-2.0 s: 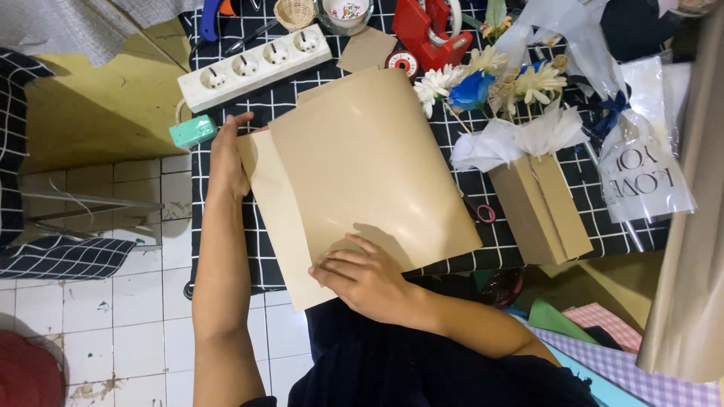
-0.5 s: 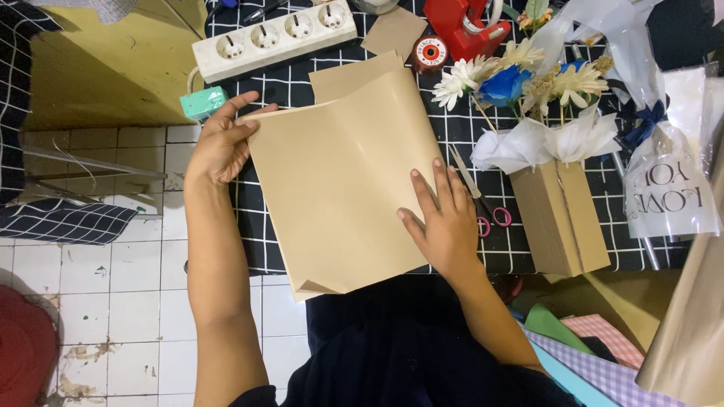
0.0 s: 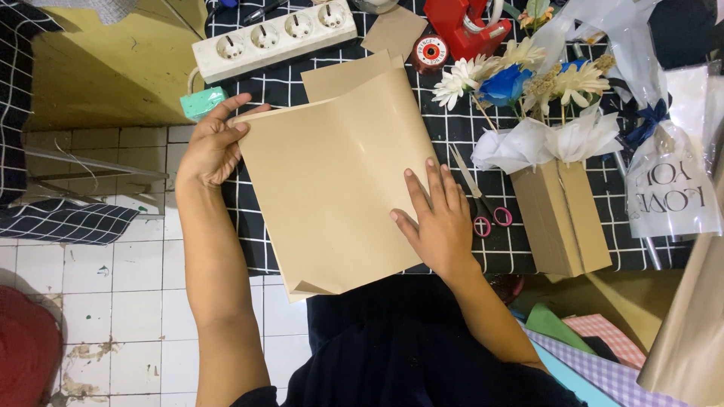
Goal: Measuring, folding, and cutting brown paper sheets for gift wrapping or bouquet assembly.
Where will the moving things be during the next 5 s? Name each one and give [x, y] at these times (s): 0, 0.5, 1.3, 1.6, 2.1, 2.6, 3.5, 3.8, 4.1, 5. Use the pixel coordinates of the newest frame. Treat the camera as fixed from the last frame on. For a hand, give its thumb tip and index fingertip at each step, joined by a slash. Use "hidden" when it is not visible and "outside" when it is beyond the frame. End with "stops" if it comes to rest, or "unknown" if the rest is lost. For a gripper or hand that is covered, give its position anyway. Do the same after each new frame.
left hand: [246, 127]/[248, 97] [243, 128]/[240, 109] [243, 122]/[237, 108] [243, 123]/[237, 108] [231, 122]/[230, 102] [429, 155]/[426, 118] [438, 124]/[405, 80] [450, 140]/[408, 80] [449, 157]/[408, 75] [418, 104]/[407, 73]
right hand: [392, 212]/[407, 175] [391, 216]/[405, 175] [389, 215]/[405, 174] [387, 215]/[403, 174] [387, 214]/[401, 174] [386, 213]/[402, 180] [393, 226]/[425, 181] [406, 260]/[441, 208] [420, 285]/[457, 233] [509, 245]/[503, 220]

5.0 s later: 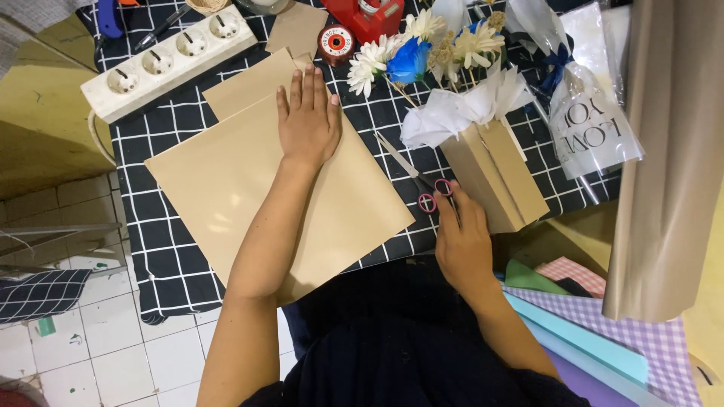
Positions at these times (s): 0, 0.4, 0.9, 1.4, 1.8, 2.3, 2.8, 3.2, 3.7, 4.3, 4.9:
pink-handled scissors: [417, 177] [414, 177] [444, 252] [442, 272] [432, 251] [430, 248] [431, 249] [429, 248] [424, 240] [424, 239] [415, 230]
right hand: [449, 216]/[437, 194] [422, 200]/[424, 167] [440, 282]/[453, 246] [438, 294]/[450, 271] [430, 266]/[438, 246] [430, 267]/[435, 245] [434, 269]/[435, 246] [432, 263]/[433, 243] [425, 256]/[427, 236] [425, 256]/[428, 235] [416, 240]/[420, 221]

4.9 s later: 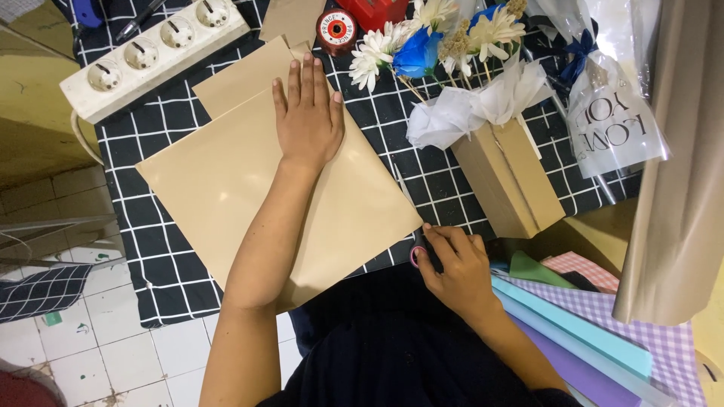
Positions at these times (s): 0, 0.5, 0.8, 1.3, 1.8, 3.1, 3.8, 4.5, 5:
pink-handled scissors: [420, 234] [420, 236] [417, 233] [414, 226] [413, 226] [407, 214] [398, 191] [393, 183] [389, 178]
right hand: [420, 246]/[425, 227] [422, 247]/[424, 230] [419, 244]/[421, 226] [414, 235]/[417, 219] [415, 236]/[415, 219] [410, 226]/[409, 209] [412, 223]/[401, 195] [397, 212]/[395, 190] [395, 207]/[392, 186]

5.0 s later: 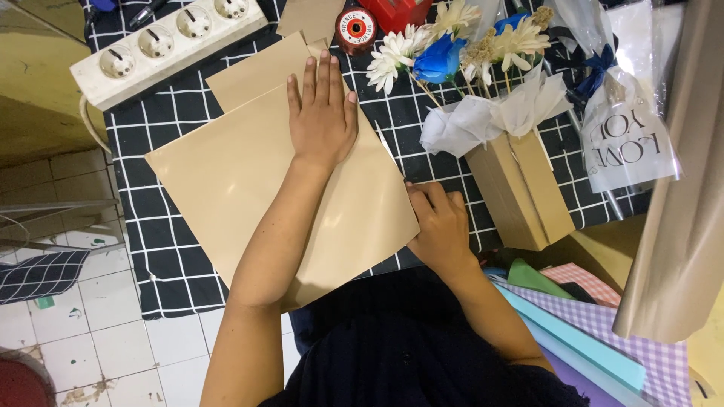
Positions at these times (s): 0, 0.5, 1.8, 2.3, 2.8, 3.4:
pink-handled scissors: [404, 180] [402, 177] [397, 168] [390, 156] [391, 158] [382, 143]
right hand: [407, 209]/[407, 188] [404, 207]/[406, 186] [401, 193]/[398, 177] [385, 187]/[389, 160] [383, 191]/[387, 162] [385, 158]/[384, 146]

